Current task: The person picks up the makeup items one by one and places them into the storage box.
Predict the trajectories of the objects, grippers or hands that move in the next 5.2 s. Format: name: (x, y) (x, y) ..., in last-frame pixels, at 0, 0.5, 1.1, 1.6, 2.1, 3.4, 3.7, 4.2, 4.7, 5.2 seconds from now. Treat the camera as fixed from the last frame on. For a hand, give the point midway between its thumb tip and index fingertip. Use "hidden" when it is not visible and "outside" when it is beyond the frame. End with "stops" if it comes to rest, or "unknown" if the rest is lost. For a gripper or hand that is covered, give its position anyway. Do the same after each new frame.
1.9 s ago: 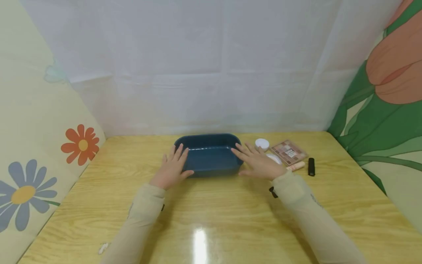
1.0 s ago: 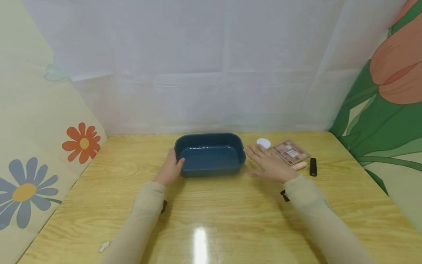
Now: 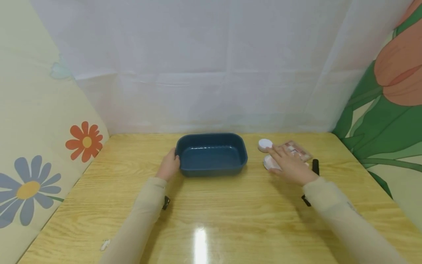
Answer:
right hand: (272, 160) (279, 158) (289, 154) (293, 152) (295, 152) (299, 152) (298, 152) (295, 152) stops

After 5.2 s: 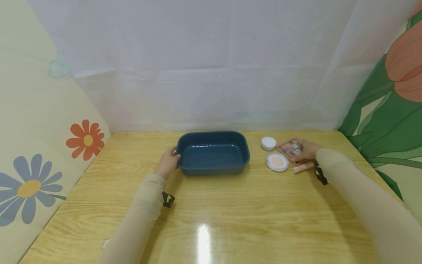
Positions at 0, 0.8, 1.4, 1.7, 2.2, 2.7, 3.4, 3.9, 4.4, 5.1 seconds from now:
pink eyeshadow palette: (295, 150) (295, 148) (298, 146) (299, 145) (303, 141) (303, 141) (300, 141) (296, 140) (293, 141) (286, 141)
right hand: (300, 154) (308, 147) unknown

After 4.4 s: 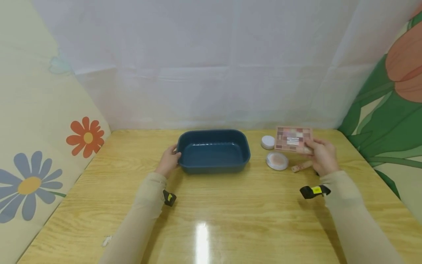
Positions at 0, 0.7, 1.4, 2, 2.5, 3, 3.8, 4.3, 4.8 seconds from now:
pink eyeshadow palette: (293, 140) (286, 139) (281, 138) (278, 139) (276, 139) (274, 139) (269, 139) (268, 139) (265, 140)
right hand: (311, 138) (303, 138) (297, 137) (294, 137) (292, 137) (290, 137) (286, 136) (283, 136) (280, 136)

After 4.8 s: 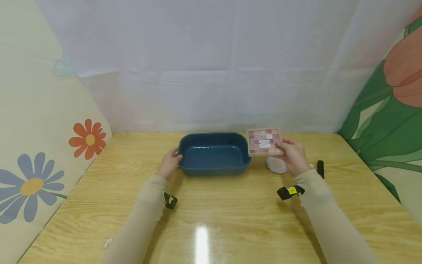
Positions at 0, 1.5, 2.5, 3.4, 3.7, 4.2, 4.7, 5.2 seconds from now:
pink eyeshadow palette: (265, 142) (259, 144) (254, 144) (251, 145) (249, 145) (247, 146) stops
right hand: (280, 139) (273, 140) (268, 140) (265, 140) (263, 140) (262, 141) (260, 141) (258, 140)

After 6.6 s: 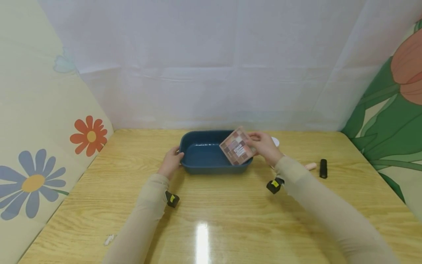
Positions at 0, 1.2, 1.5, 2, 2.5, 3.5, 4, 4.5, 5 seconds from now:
pink eyeshadow palette: (238, 147) (233, 150) (233, 151) stops
right hand: (249, 138) (238, 141) (235, 143) (232, 143) (232, 142) (230, 141) (227, 138) unknown

